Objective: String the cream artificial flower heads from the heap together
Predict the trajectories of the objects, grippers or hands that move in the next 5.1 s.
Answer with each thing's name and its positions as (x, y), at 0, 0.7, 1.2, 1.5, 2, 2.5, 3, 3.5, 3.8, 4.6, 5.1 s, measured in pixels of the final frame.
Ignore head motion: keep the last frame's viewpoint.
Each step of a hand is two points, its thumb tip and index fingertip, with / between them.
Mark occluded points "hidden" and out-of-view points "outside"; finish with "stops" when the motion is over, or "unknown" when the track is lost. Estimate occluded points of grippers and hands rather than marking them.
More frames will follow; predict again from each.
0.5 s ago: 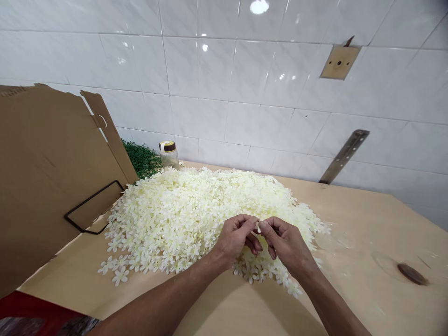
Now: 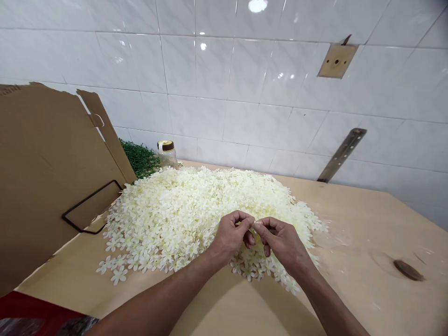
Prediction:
right hand: (255, 224)/(255, 232) (257, 221)/(258, 233) (261, 219)/(264, 235) (263, 217)/(262, 231) (261, 219)/(258, 223) (257, 221)/(254, 221) (267, 213)/(269, 229) (273, 212)/(268, 214) (263, 222)/(260, 216) (260, 219)/(259, 217) (258, 221)/(256, 228)

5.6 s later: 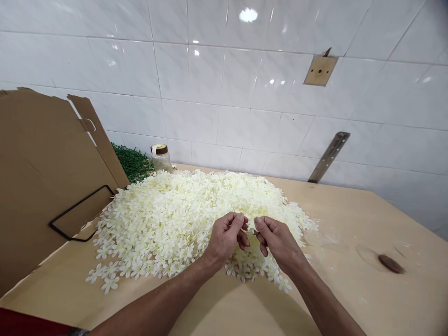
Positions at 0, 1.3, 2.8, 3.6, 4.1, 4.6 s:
right hand: (254, 220)/(258, 236) (252, 217)/(251, 221) (261, 214)/(259, 225) (250, 221)/(251, 220) (256, 220)/(258, 227) (262, 219)/(264, 220)

